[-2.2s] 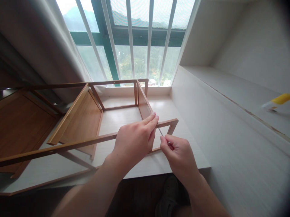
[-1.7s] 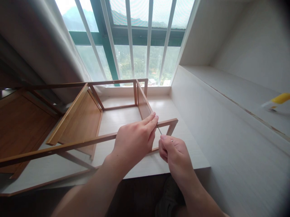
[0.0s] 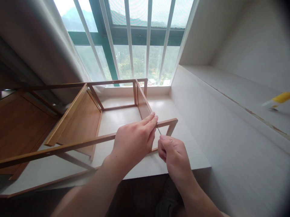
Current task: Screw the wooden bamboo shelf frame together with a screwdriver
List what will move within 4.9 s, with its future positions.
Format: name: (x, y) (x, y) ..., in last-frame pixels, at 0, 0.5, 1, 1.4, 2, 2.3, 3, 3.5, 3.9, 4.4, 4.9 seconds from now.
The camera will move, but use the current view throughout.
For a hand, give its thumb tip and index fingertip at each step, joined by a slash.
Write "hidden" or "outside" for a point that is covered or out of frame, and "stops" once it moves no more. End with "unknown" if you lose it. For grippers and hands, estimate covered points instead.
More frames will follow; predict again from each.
right hand: (162, 136)/(168, 155) (165, 137)/(169, 156) (166, 138)/(170, 159) (163, 140)/(174, 154) (160, 141)/(171, 154) (160, 141)/(169, 153) (162, 136)/(169, 155) (159, 140)/(168, 157) (160, 140)/(171, 154) stops

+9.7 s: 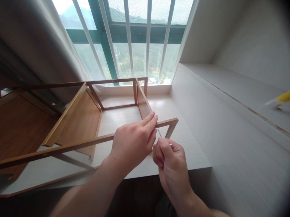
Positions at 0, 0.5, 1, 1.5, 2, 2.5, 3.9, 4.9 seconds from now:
right hand: (160, 139)/(167, 160) (159, 137)/(168, 154) (158, 138)/(169, 154) (159, 142)/(171, 154) (158, 139)/(171, 153) (163, 136)/(167, 156) (159, 136)/(167, 153) (162, 147)/(172, 154)

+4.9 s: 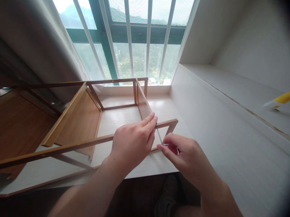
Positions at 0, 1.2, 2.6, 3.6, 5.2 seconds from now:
left hand: (152, 132)/(158, 119) (149, 132)/(155, 121) (150, 139)/(149, 136) (150, 138)/(149, 135) (150, 137)/(149, 138)
right hand: (162, 147)/(172, 154) (158, 145)/(169, 158) (160, 141)/(163, 158) (157, 143)/(168, 158) (165, 138)/(165, 159)

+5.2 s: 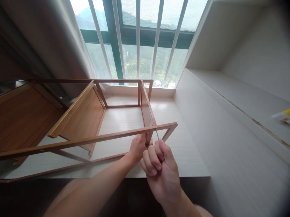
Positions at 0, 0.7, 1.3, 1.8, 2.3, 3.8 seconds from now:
right hand: (164, 141)/(163, 161) (154, 145)/(163, 160) (155, 144)/(165, 160) (154, 143)/(165, 158) (161, 142)/(163, 165) (155, 143)/(164, 159)

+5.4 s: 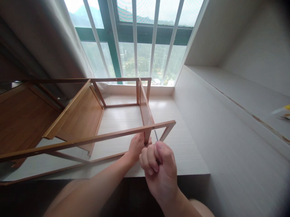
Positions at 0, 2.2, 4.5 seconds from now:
right hand: (160, 142)/(162, 166) (154, 138)/(158, 160) (157, 138)/(161, 160)

